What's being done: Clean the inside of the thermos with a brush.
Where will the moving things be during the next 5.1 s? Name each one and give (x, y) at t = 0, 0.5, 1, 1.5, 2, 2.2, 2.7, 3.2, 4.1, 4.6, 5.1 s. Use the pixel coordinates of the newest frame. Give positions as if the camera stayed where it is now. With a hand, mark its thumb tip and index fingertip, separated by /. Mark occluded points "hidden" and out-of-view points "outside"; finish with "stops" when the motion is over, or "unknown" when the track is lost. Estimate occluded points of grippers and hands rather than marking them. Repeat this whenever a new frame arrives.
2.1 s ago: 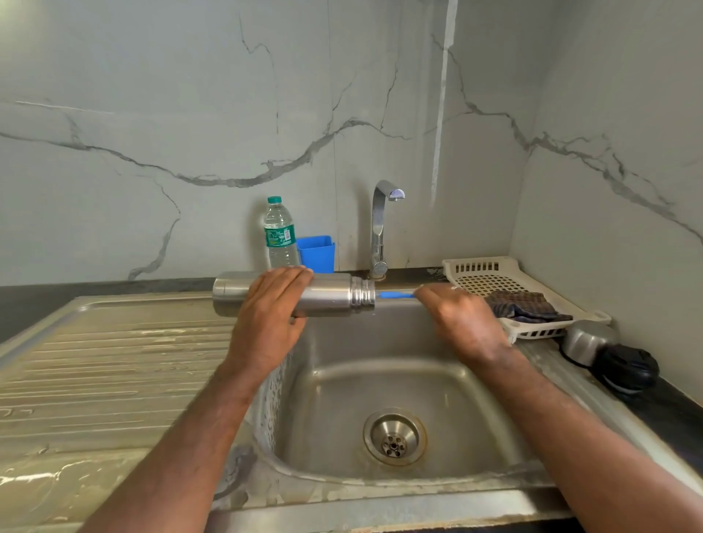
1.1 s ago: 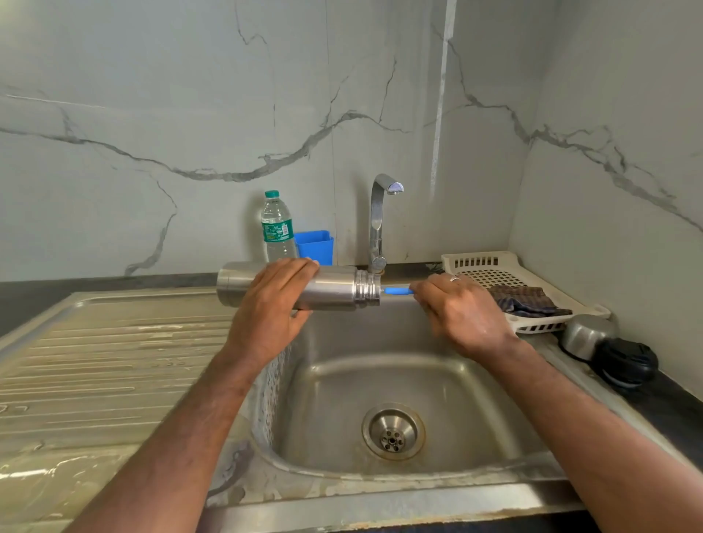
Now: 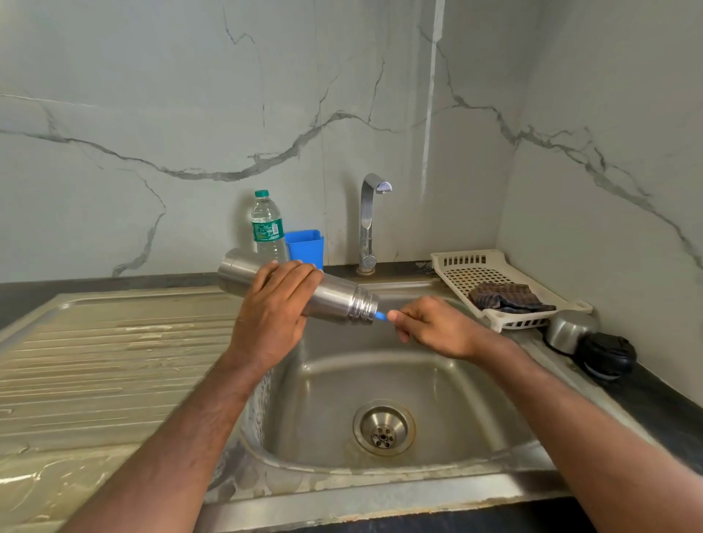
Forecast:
stainless steel thermos: (301, 291) (294, 290) (296, 276) (300, 282) (273, 286) (269, 289) (264, 283) (238, 284) (236, 302) stops
blue and white bottle brush: (379, 315) (377, 292) (380, 304) (378, 311) (364, 284) (362, 287) (363, 311) (381, 291) (389, 280) (370, 275) (381, 280)
left hand: (296, 312)/(316, 274) (298, 319)/(304, 272) (294, 296)/(314, 262) (296, 306)/(317, 268) (280, 314)/(285, 265) (275, 320)/(280, 272) (272, 312)/(285, 270) (251, 314)/(253, 263) (264, 312)/(253, 260) (279, 303)/(252, 261) (274, 305)/(250, 262)
right hand: (388, 311)/(409, 338) (388, 293)/(404, 297) (385, 295)/(393, 326) (383, 301)/(397, 330) (407, 285)/(417, 287) (413, 290)/(423, 290) (392, 317)/(395, 340) (415, 301)/(429, 300) (438, 300)/(453, 319) (416, 302)/(434, 319) (428, 304)/(445, 324)

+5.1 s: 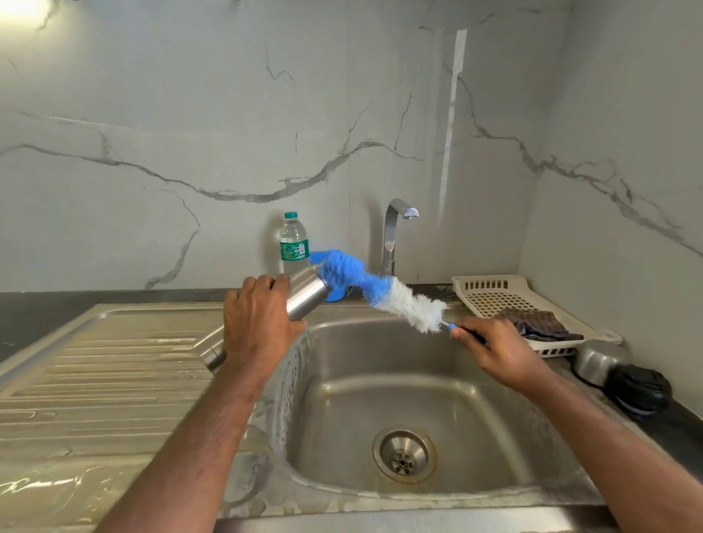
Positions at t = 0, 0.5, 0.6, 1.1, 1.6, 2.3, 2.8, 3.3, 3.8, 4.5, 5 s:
stainless steel thermos: (266, 316) (279, 313) (259, 314) (293, 288) (304, 320) (304, 322) (323, 334) (304, 328) (288, 308) (281, 299) (318, 308)
blue and white bottle brush: (406, 302) (400, 287) (410, 299) (410, 288) (402, 287) (405, 286) (393, 281) (396, 288) (391, 284) (404, 285) (392, 285)
left hand: (302, 323)/(281, 281) (309, 323)/(293, 276) (292, 320)/(279, 271) (323, 292)/(303, 263) (325, 293)/(319, 299) (317, 293)/(313, 300) (344, 305)/(333, 310) (326, 299)/(316, 304) (319, 316)/(288, 267) (307, 318)/(299, 259) (323, 293)/(315, 279)
right hand: (453, 328)/(471, 348) (443, 321)/(454, 339) (458, 324)/(470, 342) (458, 318)/(458, 338) (445, 319)/(449, 337) (447, 324)/(447, 342) (434, 320)/(436, 336) (440, 324)/(446, 341) (436, 319)/(449, 338) (446, 321)/(454, 341) (433, 324)/(433, 344)

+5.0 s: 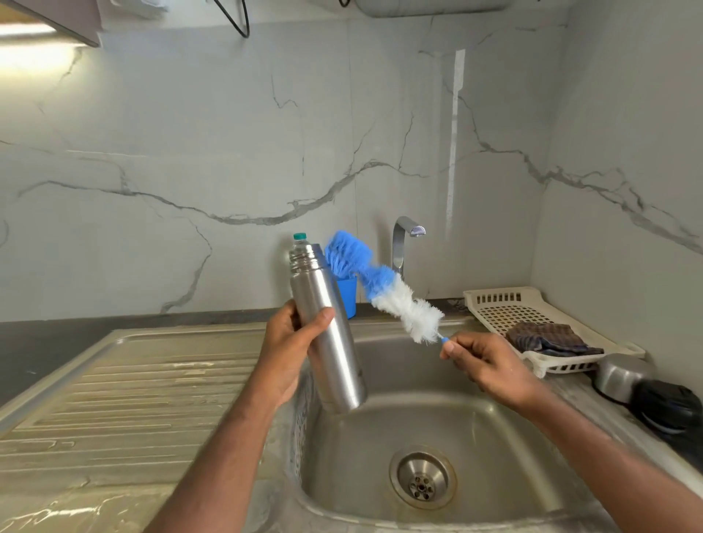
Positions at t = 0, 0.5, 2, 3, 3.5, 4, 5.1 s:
stainless steel thermos: (328, 330) (336, 342) (328, 345) (325, 345) (319, 343) (324, 350) (325, 346)
blue and white bottle brush: (402, 303) (400, 301) (404, 310) (401, 321) (372, 311) (373, 309) (394, 309)
left hand: (334, 314)/(325, 301) (336, 320)/(336, 314) (330, 320)/(331, 317) (322, 318)/(321, 319) (294, 303)/(317, 313) (315, 309)/(328, 328) (321, 309)/(328, 320)
right hand: (445, 342)/(446, 363) (441, 341)/(442, 360) (449, 347)/(450, 365) (444, 355)/(449, 375) (417, 345)/(427, 363) (421, 337)/(435, 359) (439, 336)/(455, 359)

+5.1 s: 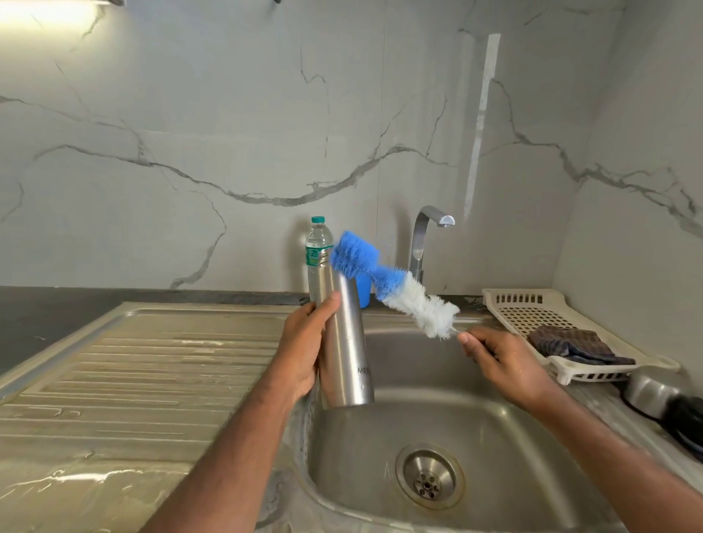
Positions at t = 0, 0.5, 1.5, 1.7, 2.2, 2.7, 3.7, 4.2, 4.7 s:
stainless steel thermos: (342, 334) (330, 328) (338, 333) (336, 333) (340, 335) (334, 331) (352, 334) (333, 322) (333, 320)
blue and white bottle brush: (415, 301) (398, 313) (412, 314) (418, 330) (421, 320) (416, 339) (427, 315) (440, 291) (442, 289)
left hand: (340, 295)/(345, 308) (298, 288)/(335, 302) (316, 294)/(344, 316) (327, 289)/(351, 317) (327, 290)/(354, 317) (320, 296)/(346, 316) (375, 325)/(359, 319) (359, 331)/(327, 288) (360, 330)/(329, 290)
right hand: (462, 333)/(477, 358) (445, 345)/(467, 373) (457, 344)/(466, 374) (468, 350)/(481, 382) (469, 346)/(481, 376) (467, 358)/(481, 385) (477, 339)/(486, 365) (485, 326)/(494, 353) (483, 326)/(492, 353)

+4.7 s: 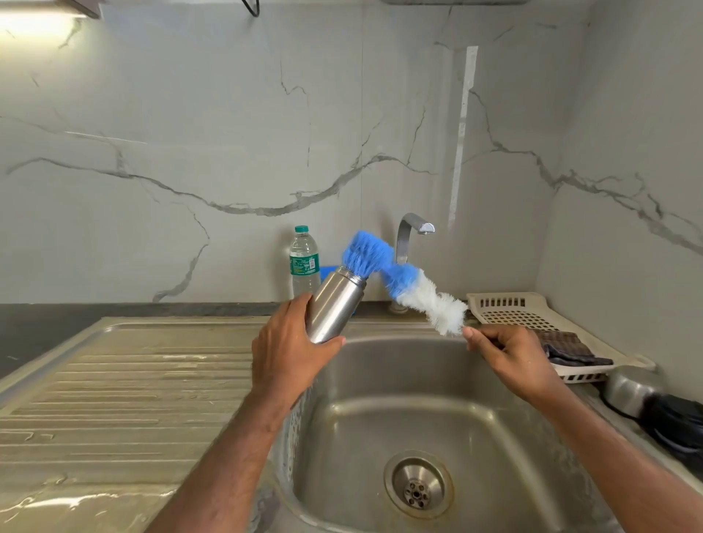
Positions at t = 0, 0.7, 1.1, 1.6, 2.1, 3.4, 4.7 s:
stainless steel thermos: (316, 331) (319, 332) (318, 337) (331, 339) (328, 339) (337, 339) (328, 341)
blue and white bottle brush: (424, 297) (405, 316) (402, 334) (373, 306) (364, 308) (374, 320) (371, 326)
left hand: (343, 340)/(311, 300) (303, 300)/(336, 316) (300, 297)/(332, 318) (306, 309)/(341, 327) (301, 298)/(336, 317) (329, 309)/(341, 324) (302, 301)/(335, 309)
right hand: (464, 332)/(474, 359) (449, 346)/(469, 377) (448, 356)/(469, 386) (413, 348)/(412, 371) (404, 350)/(409, 379) (409, 362)/(426, 386) (412, 371)/(433, 395)

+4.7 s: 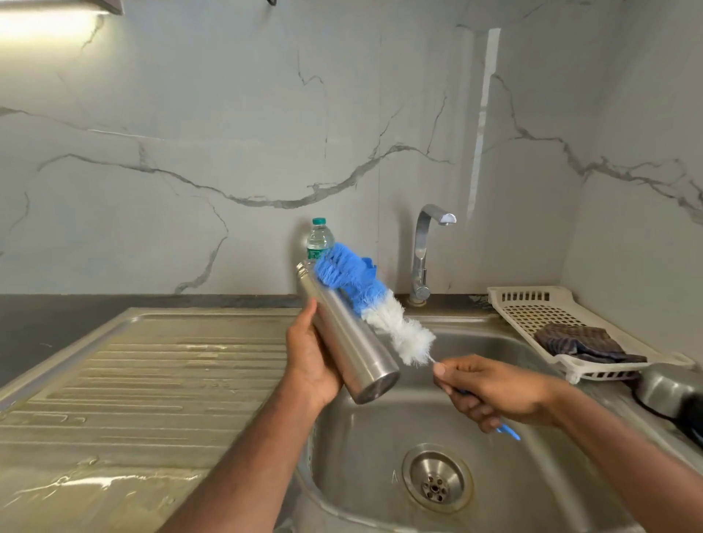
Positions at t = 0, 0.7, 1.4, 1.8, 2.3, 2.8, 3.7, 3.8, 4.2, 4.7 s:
stainless steel thermos: (347, 333) (338, 333) (325, 330) (345, 334) (332, 328) (359, 342) (282, 313) (280, 309) stops
blue and white bottle brush: (390, 319) (373, 314) (374, 320) (376, 303) (385, 307) (396, 294) (389, 312) (388, 306) (416, 323) (422, 327)
left hand: (321, 293)/(354, 301) (332, 288)/(348, 305) (290, 295)/(331, 298) (316, 288)/(347, 302) (318, 292)/(327, 302) (341, 290)/(367, 316) (271, 293)/(270, 311) (260, 292)/(268, 310) (270, 292)/(267, 310) (278, 292)/(270, 308)
right hand: (433, 365)/(454, 388) (413, 358)/(434, 384) (417, 365)/(438, 397) (414, 345)/(433, 373) (426, 347)/(457, 375) (434, 337)/(456, 367) (449, 353)/(448, 377) (444, 351)/(444, 376) (474, 354)/(489, 385) (480, 361)/(507, 396)

